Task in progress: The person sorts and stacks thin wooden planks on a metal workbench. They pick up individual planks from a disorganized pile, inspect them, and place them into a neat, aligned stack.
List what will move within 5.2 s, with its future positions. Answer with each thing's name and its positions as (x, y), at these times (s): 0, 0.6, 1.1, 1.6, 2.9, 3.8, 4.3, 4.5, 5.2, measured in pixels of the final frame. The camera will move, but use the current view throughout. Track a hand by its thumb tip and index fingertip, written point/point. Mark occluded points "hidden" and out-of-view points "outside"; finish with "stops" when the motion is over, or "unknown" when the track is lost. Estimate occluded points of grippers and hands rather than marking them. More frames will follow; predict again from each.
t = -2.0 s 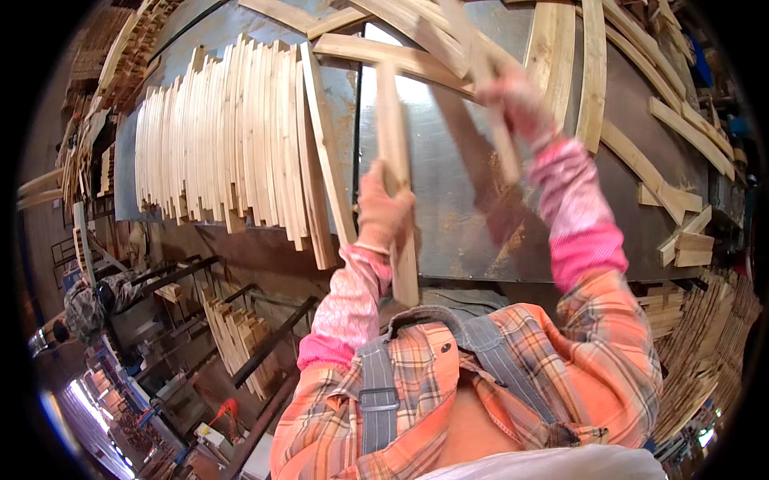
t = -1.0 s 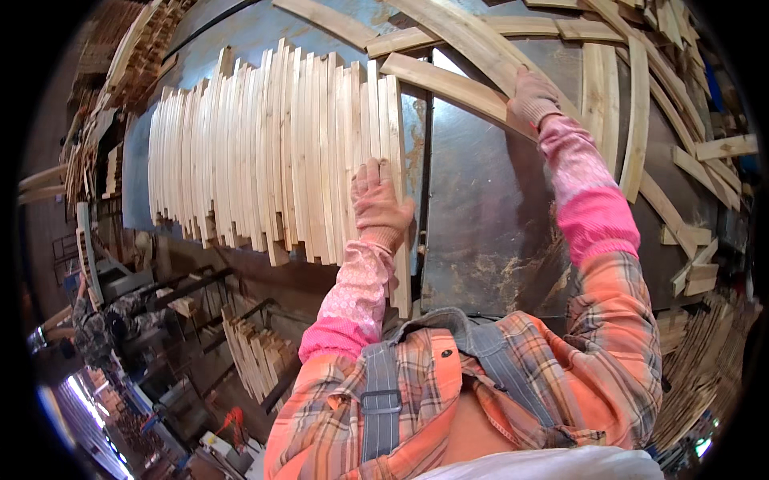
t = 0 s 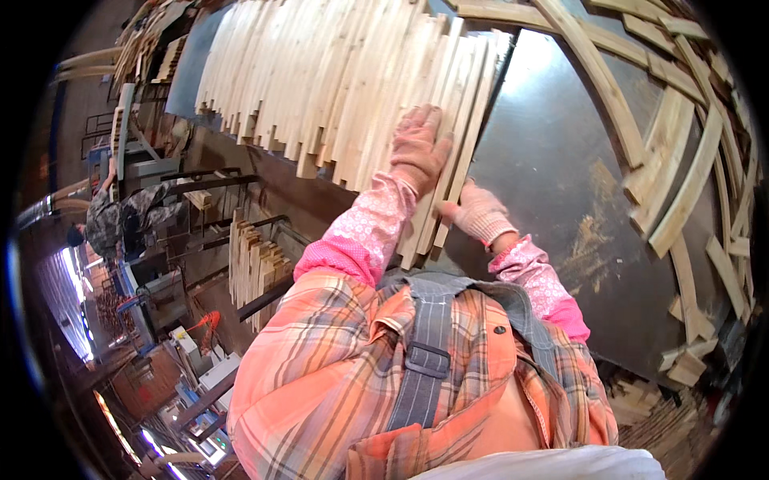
row of aligned wooden planks: (330, 84) (301, 83) (242, 109) stops
pair of curved wooden planks: (463, 142) (413, 102) (321, 75) hidden hidden hidden hidden hidden hidden
curved wooden plank: outside outside outside (339, 50) hidden hidden hidden hidden hidden
long curved wooden plank: (595, 74) (595, 74) (595, 74) (595, 74) (594, 54) (465, 119) (311, 109) (302, 125) hidden
wide wooden plank: (559, 26) (559, 26) (559, 26) (559, 26) (559, 26) (448, 107) hidden hidden hidden
short wooden plank: hidden outside outside outside outside (428, 137) hidden hidden hidden
left hand: (450, 141)/(436, 110) (422, 148)/(412, 118) (318, 104)/(307, 80) (322, 97)/(307, 75) outside (414, 156)/(431, 158) (307, 163)/(296, 147) (308, 123)/(297, 105) outside
right hand: (450, 199)/(469, 183) (421, 118)/(435, 130) (383, 23)/(396, 10) (321, 118)/(336, 111) (574, 44)/(595, 63) (427, 145)/(444, 130) (324, 154)/(335, 143) (467, 83)/(489, 80) (581, 25)/(580, 38)

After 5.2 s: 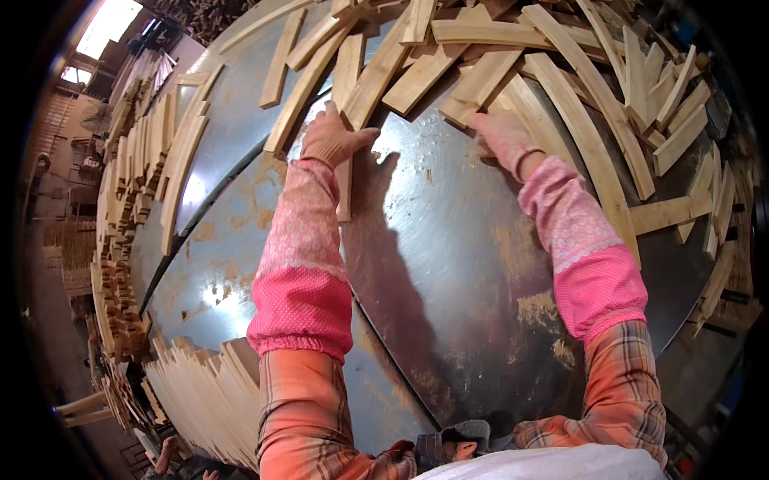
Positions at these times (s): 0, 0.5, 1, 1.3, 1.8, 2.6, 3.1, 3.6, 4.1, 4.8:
flat wooden plank: (346, 120) (382, 174) (448, 351) (445, 352) (453, 272) hidden hidden hidden hidden hidden
long wooden plank: (379, 72) (409, 109) (408, 294) (377, 340) (436, 256) hidden hidden hidden hidden hidden
bundle of wooden planks: (483, 82) (497, 92) (503, 228) (474, 296) (463, 259) (468, 253) (459, 297) (390, 396) (314, 468) outside
curved wooden plank: (305, 88) (305, 88) (305, 88) (305, 88) (305, 88) (287, 116) (311, 377) (367, 415) outside outside
left hand: (373, 135)/(329, 108) (402, 187)/(370, 150) (445, 415)/(447, 382) (446, 416)/(442, 405) (427, 323)/(419, 308) (303, 177)/(298, 174) (331, 406)/(355, 390) (437, 424)/(409, 413) (317, 456)/(340, 430) outside/(314, 457)
right hand: (474, 119)/(482, 134) (473, 143)/(476, 157) (519, 354)/(517, 334) (482, 411)/(483, 390) (467, 375)/(505, 324) (476, 376)/(500, 340) (469, 363)/(501, 318) (444, 441)/(442, 403) (426, 448)/(417, 419) (455, 455)/(456, 428)

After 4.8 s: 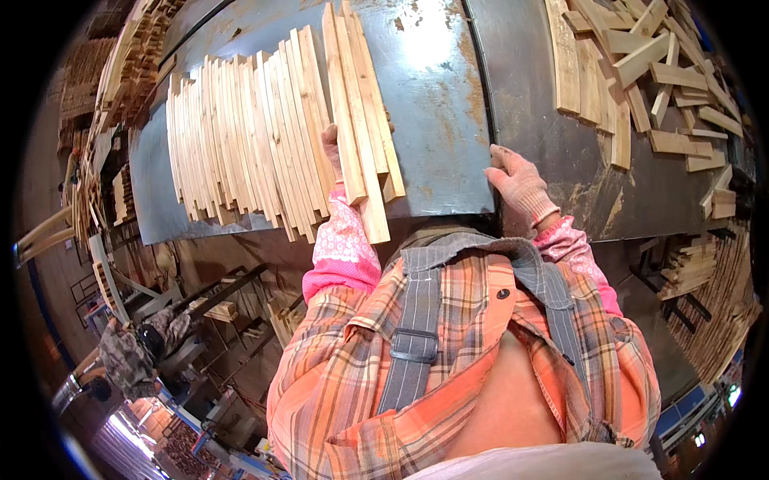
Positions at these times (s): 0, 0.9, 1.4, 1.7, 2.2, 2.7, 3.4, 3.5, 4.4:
bundle of wooden planks: (363, 114) (356, 109) (389, 93) hidden hidden hidden hidden hidden hidden
long wide wooden plank: hidden hidden (680, 64) (655, 46) (645, 69) (621, 79) hidden hidden hidden
long pale wooden plank: hidden hidden (626, 68) (618, 57) (647, 98) (644, 113) (588, 69) (605, 69) (593, 80)
broad wooden plank: (562, 54) (562, 54) (562, 54) (562, 54) (562, 54) (547, 25) (485, 54) (480, 73) (403, 129)
left hand: (329, 129)/(372, 102) (359, 147)/(335, 135) (440, 48)/(416, 33) (594, 33)/(576, 27) (628, 123)/(619, 121) (551, 79)/(515, 44) (487, 94)/(493, 90) (481, 114)/(478, 110) (403, 149)/(375, 133)
right hand: (491, 169)/(495, 148) (479, 142)/(493, 123) (627, 70)/(630, 89) (623, 64)/(621, 74) (648, 103)/(633, 100) (643, 163)/(640, 151) (608, 120)/(614, 116) (606, 122)/(607, 124) (525, 117)/(543, 101)

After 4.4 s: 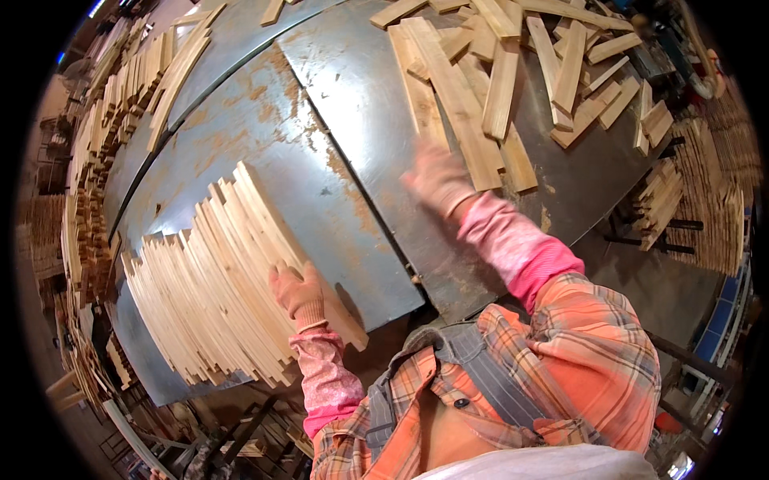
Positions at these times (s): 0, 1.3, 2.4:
knotty wooden plank: (419, 96) (392, 188) (324, 257)
left hand: (309, 266)/(282, 260) (419, 207)/(389, 205) (327, 259)/(294, 244)
right hand: (400, 189)/(414, 162) (449, 220)/(440, 204) (388, 196)/(388, 179)

